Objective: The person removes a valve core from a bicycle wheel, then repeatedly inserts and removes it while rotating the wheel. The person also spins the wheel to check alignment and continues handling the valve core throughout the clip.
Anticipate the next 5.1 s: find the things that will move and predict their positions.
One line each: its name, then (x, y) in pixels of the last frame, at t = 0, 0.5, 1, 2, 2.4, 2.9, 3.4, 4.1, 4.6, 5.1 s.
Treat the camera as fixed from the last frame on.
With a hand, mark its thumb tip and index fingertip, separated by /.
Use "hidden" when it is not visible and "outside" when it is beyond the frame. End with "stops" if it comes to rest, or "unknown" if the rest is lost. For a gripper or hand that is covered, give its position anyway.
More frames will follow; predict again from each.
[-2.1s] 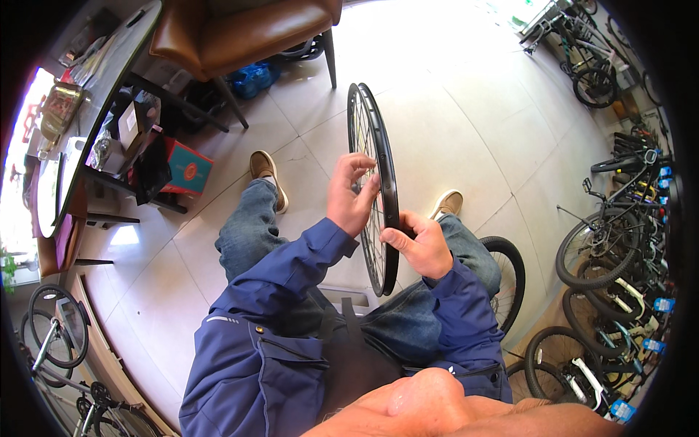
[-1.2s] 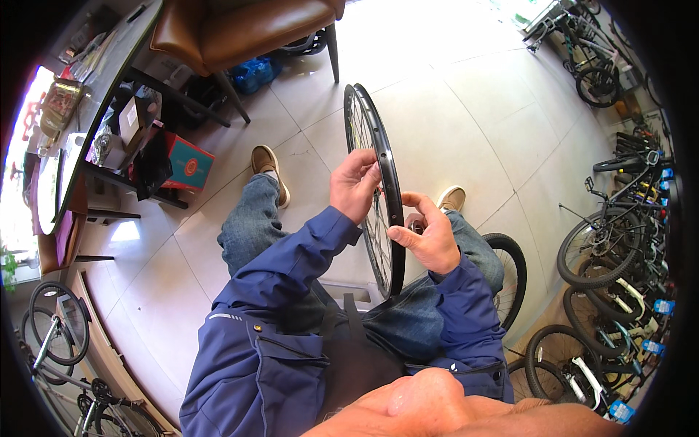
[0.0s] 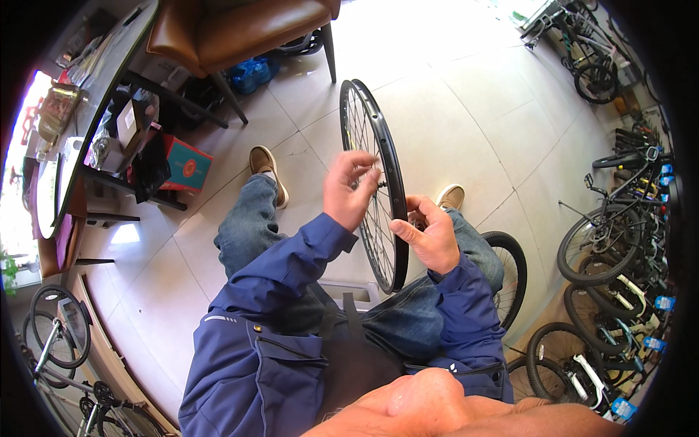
left hand: (378, 172)/(375, 157) (381, 175)/(382, 166) (376, 166)/(379, 160) (373, 155)/(372, 149) (381, 173)/(377, 162) (382, 169)/(381, 162) (379, 171)/(381, 165) (386, 195)/(386, 188) (384, 195)/(389, 186) (385, 217)/(385, 206)
right hand: (390, 225)/(396, 203) (385, 228)/(387, 207) (386, 233)/(383, 212) (395, 221)/(394, 198) (389, 225)/(390, 207) (388, 225)/(389, 209) (388, 225)/(389, 209) (391, 220)/(391, 204) (391, 219)/(390, 205) (399, 211)/(396, 202)

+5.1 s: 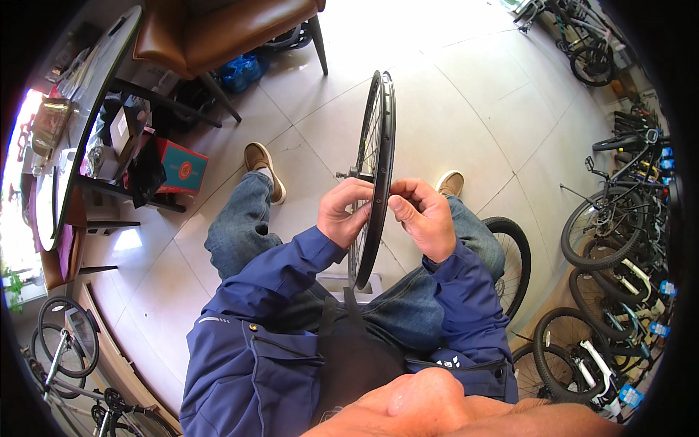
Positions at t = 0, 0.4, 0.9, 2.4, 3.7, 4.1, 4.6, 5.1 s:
black spoked bicycle wheel without tire: (372, 178) (370, 184) (336, 169) (352, 176) (351, 167) stops
round silver spoke wrench: hidden hidden hidden (390, 176) (367, 160) (369, 161) (372, 159) (376, 160)
left hand: (379, 207)/(379, 195) (373, 185)/(376, 178) (325, 146)/(321, 128) (323, 146)/(338, 145) (307, 153)/(320, 152) stops
right hand: (393, 199)/(390, 191) (395, 198)/(390, 190) (407, 189)/(403, 184) (391, 157)/(391, 159) (378, 166)/(378, 153) (378, 167)/(381, 153) (384, 165)/(382, 150) (380, 163)/(383, 147)

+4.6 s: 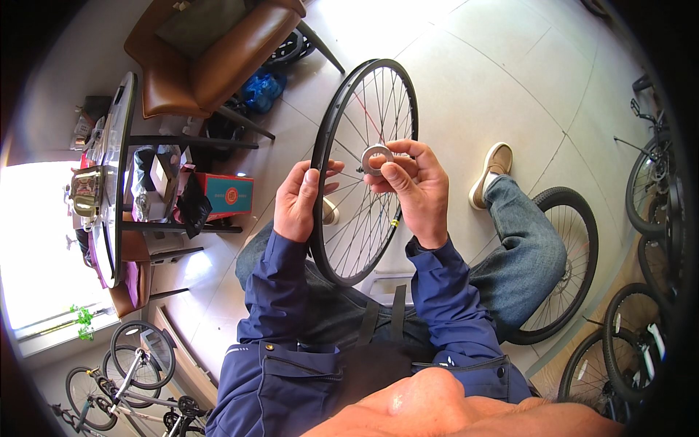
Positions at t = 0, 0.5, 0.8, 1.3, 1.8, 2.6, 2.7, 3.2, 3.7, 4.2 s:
black spoked bicycle wheel without tire: (365, 172) (365, 172) (368, 173) (372, 171) (373, 170) (373, 169) (372, 170) (373, 170) (376, 171) (379, 172)
round silver spoke wrench: (377, 160) (384, 159) (379, 154) (359, 149) (357, 149) (353, 149) (352, 149) (355, 151) (357, 151) (365, 151)
left hand: (311, 170)/(329, 162) (313, 171)/(332, 164) (318, 174)/(335, 166) (320, 176)/(337, 168) (320, 177)/(337, 168) (319, 177)/(336, 164) (319, 178)/(335, 165) (323, 179)/(340, 167) (324, 179)/(342, 169) (329, 182)/(346, 173)
right hand: (389, 164)/(389, 145) (388, 161)/(388, 143) (386, 153)/(375, 136) (366, 145)/(363, 133) (363, 141)/(359, 134) (352, 148)/(349, 134) (350, 152)/(351, 135) (366, 149)/(356, 139) (347, 162)/(352, 136) (358, 155)/(362, 144)

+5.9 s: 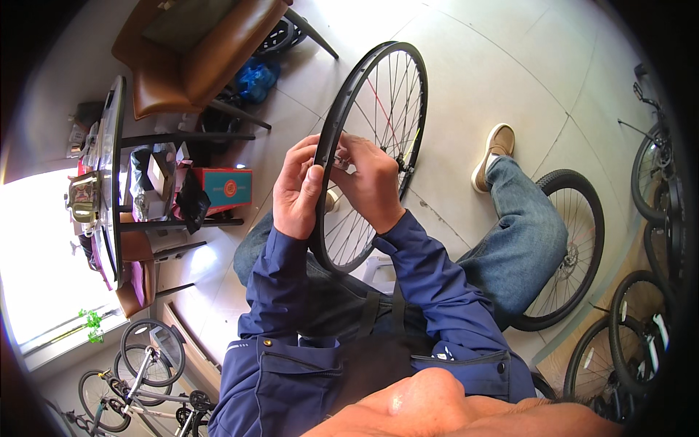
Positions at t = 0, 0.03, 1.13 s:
right hand: (323, 165)/(334, 136) (324, 165)/(334, 136) (335, 171)/(342, 157)

